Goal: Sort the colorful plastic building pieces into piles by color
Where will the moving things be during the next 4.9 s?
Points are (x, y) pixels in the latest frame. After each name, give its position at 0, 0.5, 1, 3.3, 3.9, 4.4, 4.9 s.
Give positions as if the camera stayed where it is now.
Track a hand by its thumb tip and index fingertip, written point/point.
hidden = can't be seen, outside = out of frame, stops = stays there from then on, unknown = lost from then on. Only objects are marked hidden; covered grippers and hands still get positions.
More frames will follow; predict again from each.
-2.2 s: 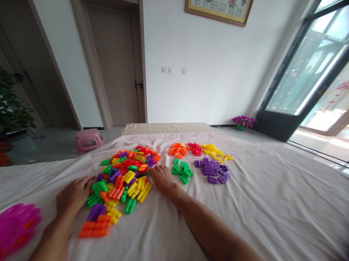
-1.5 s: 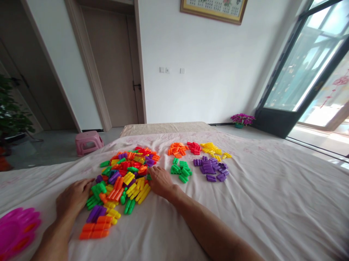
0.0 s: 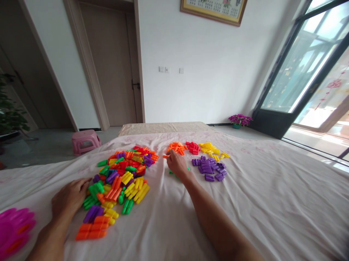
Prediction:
yellow building piece: (142, 194) (142, 194) (141, 193) (140, 187) (177, 159) (214, 151) hidden
right hand: (170, 159)/(167, 156) (171, 157)/(168, 154) (145, 195)/(146, 185) (146, 190)/(146, 184) (177, 161)/(176, 160) (214, 153)/(214, 147) (162, 177)/(157, 174)

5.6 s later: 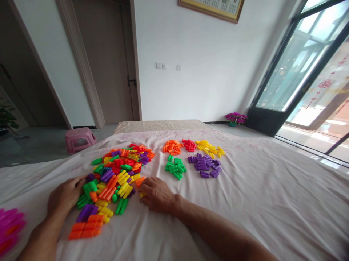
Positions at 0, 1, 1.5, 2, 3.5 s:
yellow building piece: (142, 194) (161, 172) (193, 149) hidden hidden
right hand: (141, 200)/(138, 193) (159, 177)/(157, 170) (192, 150)/(193, 145) (179, 156)/(174, 153) (162, 160)/(157, 159)

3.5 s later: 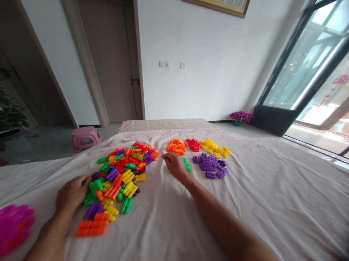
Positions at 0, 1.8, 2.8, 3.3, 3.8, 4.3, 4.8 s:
yellow building piece: (130, 189) (130, 189) (144, 174) hidden hidden hidden hidden
yellow building piece: (128, 176) (128, 176) (128, 176) (128, 176) (128, 176) (128, 176) (126, 184)
right hand: (166, 159)/(161, 158) (180, 153)/(175, 150) (144, 181)/(145, 177) (199, 141)/(201, 142) (173, 155)/(172, 151) (143, 186)/(135, 175) (134, 189)/(132, 186)

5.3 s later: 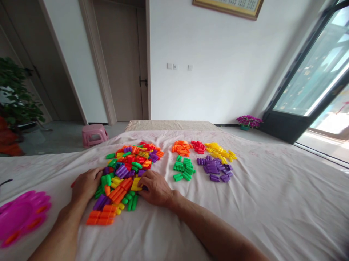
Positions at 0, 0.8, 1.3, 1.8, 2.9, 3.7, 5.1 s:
yellow building piece: (136, 184) (140, 182) (181, 151) (208, 146) hidden hidden hidden
purple building piece: (101, 203) (101, 203) (121, 192) stops
right hand: (139, 193)/(137, 187) (141, 187)/(140, 183) (184, 152)/(183, 150) (203, 151)/(204, 143) (157, 184)/(155, 176) (156, 185)/(153, 180) (162, 178)/(157, 173)

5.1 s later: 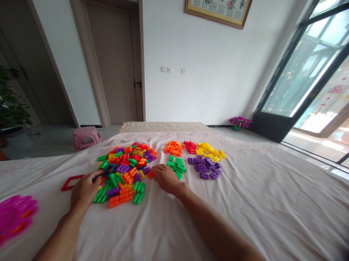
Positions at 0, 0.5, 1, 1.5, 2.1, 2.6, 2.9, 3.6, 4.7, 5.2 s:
small orange building piece: (151, 174) (149, 175) (162, 157) hidden hidden hidden hidden hidden hidden hidden
purple building piece: hidden hidden hidden hidden (136, 179) (140, 182) (143, 183) (198, 156) hidden hidden
green building piece: (140, 187) (140, 187) (140, 187) (140, 187) (140, 187) (140, 187) (140, 187) (140, 187) (141, 185) (173, 157)
right hand: (154, 177)/(149, 173) (149, 180)/(151, 175) (165, 159)/(163, 158) (179, 152)/(179, 146) (148, 180)/(136, 172) (140, 186)/(142, 181) (147, 184)/(143, 183) (202, 157)/(200, 159) (145, 187)/(142, 185) (176, 160)/(174, 161)

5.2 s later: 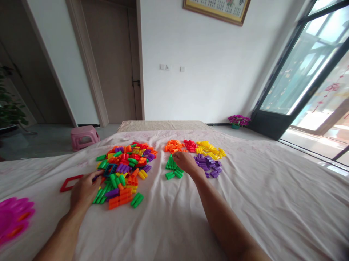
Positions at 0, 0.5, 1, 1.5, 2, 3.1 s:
green building piece: (137, 200) (137, 200) (137, 201) (158, 169) hidden hidden
right hand: (176, 158)/(174, 160) (163, 166)/(158, 166) (135, 210)/(134, 199) (156, 171)/(156, 170) (164, 166)/(161, 165) (149, 163)/(146, 159)

